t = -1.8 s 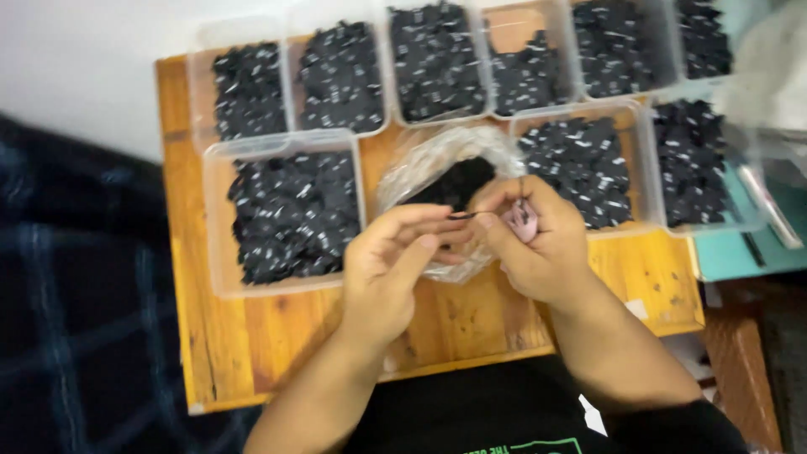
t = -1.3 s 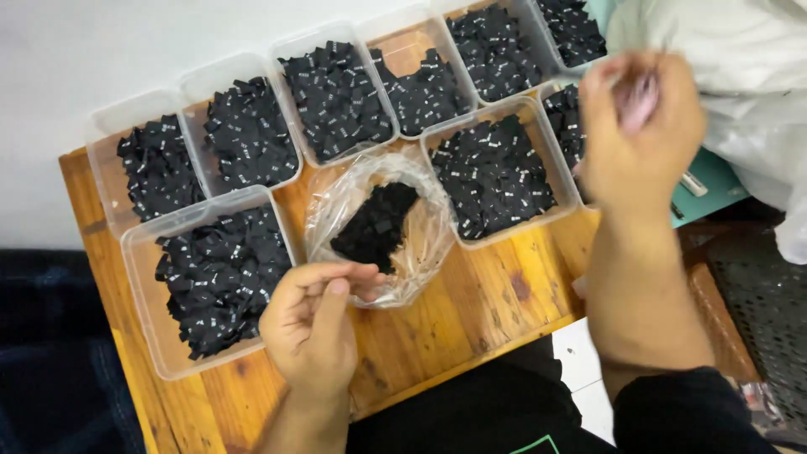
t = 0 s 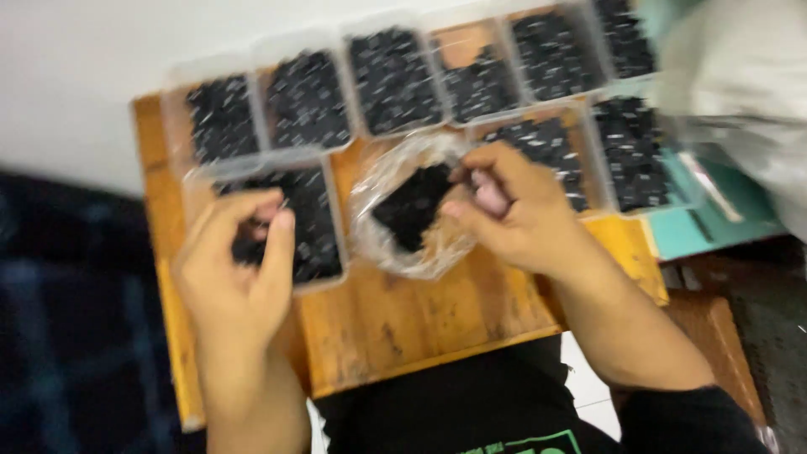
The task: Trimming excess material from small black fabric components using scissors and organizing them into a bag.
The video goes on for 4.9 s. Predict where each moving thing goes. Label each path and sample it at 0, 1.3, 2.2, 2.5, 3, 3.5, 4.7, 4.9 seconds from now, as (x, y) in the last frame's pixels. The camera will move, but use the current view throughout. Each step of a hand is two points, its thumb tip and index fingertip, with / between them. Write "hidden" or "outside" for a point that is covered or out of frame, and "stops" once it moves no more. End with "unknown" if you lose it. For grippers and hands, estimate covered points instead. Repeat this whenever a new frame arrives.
pink-handled thread snips: (487, 192) (443, 231) (439, 230) (442, 225) (440, 221) (433, 231) (434, 243) (435, 244)
small black fabric label: hidden hidden hidden hidden (393, 240) (385, 234) (371, 233) (372, 232)
left hand: (276, 210)/(278, 198) (313, 251)/(319, 249) (300, 243)/(303, 221) (299, 241)/(303, 230) (383, 245)/(387, 241) (374, 237)/(385, 233) (361, 236)/(369, 235) (365, 236)/(370, 235)
right hand: (450, 208)/(463, 168) (432, 237)/(407, 227) (424, 231)/(398, 223) (429, 226)/(403, 203) (444, 210)/(427, 222) (432, 239)/(426, 214) (428, 252)/(428, 231) (427, 252)/(427, 231)

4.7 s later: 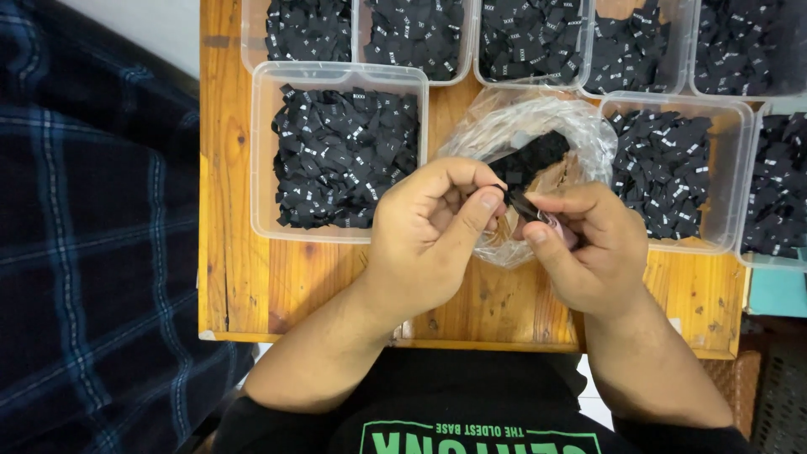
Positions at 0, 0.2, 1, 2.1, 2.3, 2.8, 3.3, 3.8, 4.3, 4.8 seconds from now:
pink-handled thread snips: (542, 219) (543, 220) (542, 222) (546, 222) (544, 221) (588, 226) (590, 228) (589, 226) (596, 225) (597, 225)
small black fabric label: (504, 193) (506, 192) (510, 196) (514, 199) (510, 197) (527, 209) (532, 222) stops
left hand: (492, 194)/(498, 195) (496, 194)/(500, 195) (500, 199)/(504, 200) (503, 204)/(506, 201) (501, 201)/(504, 198) (526, 216)/(532, 198) (535, 232)/(540, 211) (527, 218)/(530, 209) (532, 220)/(540, 199) (524, 224)/(525, 227)
right hand: (533, 227)/(538, 203) (532, 227)/(537, 203) (531, 230)/(538, 200) (535, 231)/(547, 205) (535, 231)/(546, 205) (539, 215)/(540, 201) (545, 213)/(542, 220) (540, 216)/(539, 204) (550, 206)/(548, 208) (552, 207)/(550, 212)

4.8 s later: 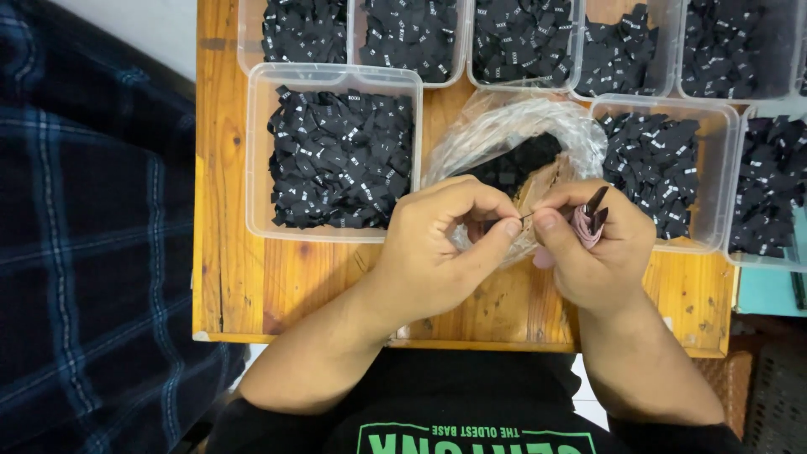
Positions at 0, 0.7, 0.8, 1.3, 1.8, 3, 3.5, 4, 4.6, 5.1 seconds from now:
pink-handled thread snips: (588, 223) (541, 227) (530, 225) (530, 223) (529, 222) (526, 223) (521, 222) (499, 273) (492, 283) (507, 280)
small black fabric label: (525, 217) (488, 196) (490, 197) (495, 196) (498, 201) (498, 205) (497, 200) (498, 220) (497, 224) (496, 200)
left hand: (515, 222)/(516, 225) (479, 194)/(479, 194) (482, 196)/(482, 196) (485, 197)/(489, 195) (489, 202)/(494, 199) (493, 205)/(496, 214) (494, 200)/(495, 209) (495, 215)/(486, 231) (486, 221)/(486, 234) (488, 199)/(494, 209)
right hand: (544, 206)/(542, 211) (533, 238)/(514, 210) (524, 240)/(517, 203) (523, 227)/(500, 212) (526, 227)/(502, 214) (517, 226)/(499, 218) (512, 224)/(496, 218) (508, 244)/(493, 276) (504, 247)/(478, 274) (514, 281)/(488, 260)

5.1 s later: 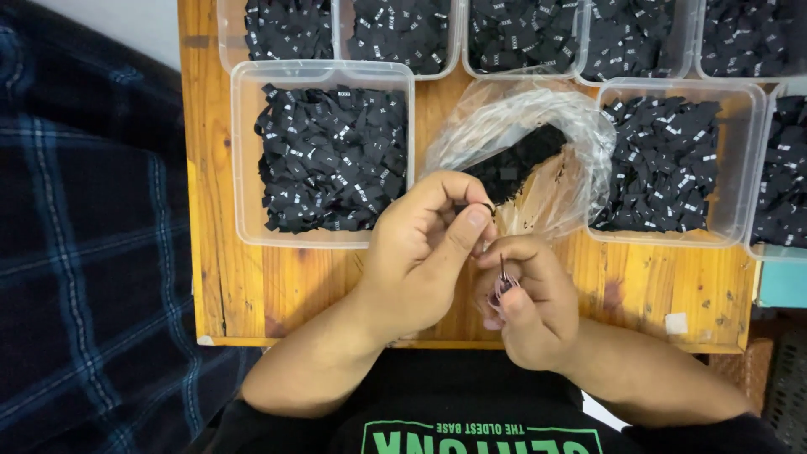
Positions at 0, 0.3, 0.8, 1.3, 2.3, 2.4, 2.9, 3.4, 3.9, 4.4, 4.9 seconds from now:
pink-handled thread snips: (504, 290) (531, 253) (523, 240) (524, 239) (524, 234) (520, 232) (524, 227) (524, 227) (524, 231) stops
small black fabric label: (489, 209) (478, 197) (483, 196) (486, 201) (492, 203) (487, 201) (485, 198) (489, 202) (488, 207) stops
left hand: (480, 209)/(488, 218) (472, 202)/(478, 194) (476, 201)/(475, 189) (478, 209)/(481, 200) (483, 209)/(491, 200) (477, 207)/(485, 201) (478, 204)/(485, 201) (484, 209)/(489, 203) (486, 216)/(491, 210) (486, 219)/(491, 213) (485, 221)/(492, 217)
right hand: (511, 294)/(486, 268) (528, 266)/(534, 236) (511, 257)/(525, 211) (504, 258)/(504, 213) (522, 244)/(500, 237) (516, 242)/(499, 237) (516, 236)/(507, 230) (519, 236)/(511, 230) (516, 239)/(509, 233) stops

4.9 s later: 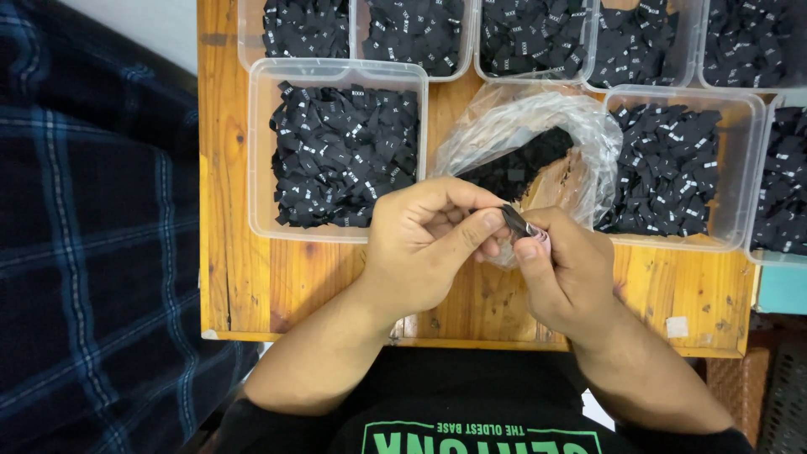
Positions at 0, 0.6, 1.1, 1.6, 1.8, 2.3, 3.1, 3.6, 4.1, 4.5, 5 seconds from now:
pink-handled thread snips: (532, 233) (532, 235) (533, 234) (533, 233) (533, 234) (534, 237) (537, 237) (535, 238) (542, 234) (574, 241) (577, 235)
small black fabric label: (501, 209) (502, 211) (502, 213) (504, 217) (504, 217) (505, 220) (507, 220) (504, 221) (511, 220) (518, 235) (509, 229)
left hand: (499, 216)/(505, 214) (500, 219)/(504, 214) (503, 222)/(507, 214) (506, 225)/(506, 219) (505, 227)/(506, 221) (504, 227)/(508, 224) (508, 227)/(509, 227) (504, 226)/(508, 226) (505, 226)/(511, 217) (516, 243)/(524, 226) (513, 233)/(520, 222)
right hand: (527, 240)/(515, 238) (529, 238)/(516, 240) (527, 242)/(516, 232) (528, 241)/(513, 233) (528, 242)/(513, 234) (527, 244)/(513, 236) (532, 240)/(515, 235) (525, 245)/(515, 235) (537, 240)/(524, 235) (550, 247)/(543, 240) (548, 232)/(545, 235)

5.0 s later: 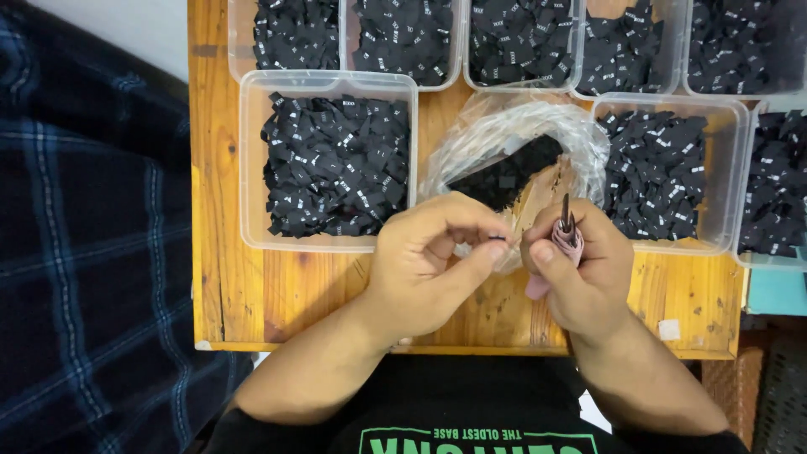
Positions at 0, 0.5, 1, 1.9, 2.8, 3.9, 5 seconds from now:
pink-handled thread snips: (566, 242) (562, 247) (562, 252) (566, 246) (577, 242) (583, 233) (662, 206)
small black fabric label: (498, 238) (513, 240) (510, 260) (519, 244) (521, 240) (525, 241) hidden
left hand: (502, 243)/(508, 232) (516, 253)/(503, 211) (511, 251)/(513, 229) (512, 254)/(510, 223) (512, 246)/(520, 227) (502, 243)/(514, 233) (338, 164)/(348, 167)
right hand: (538, 240)/(535, 242) (523, 240)/(522, 237) (524, 242)/(519, 241) (529, 244)/(525, 240) (541, 239)/(536, 238) (552, 222)/(548, 231) (637, 183)/(628, 162)

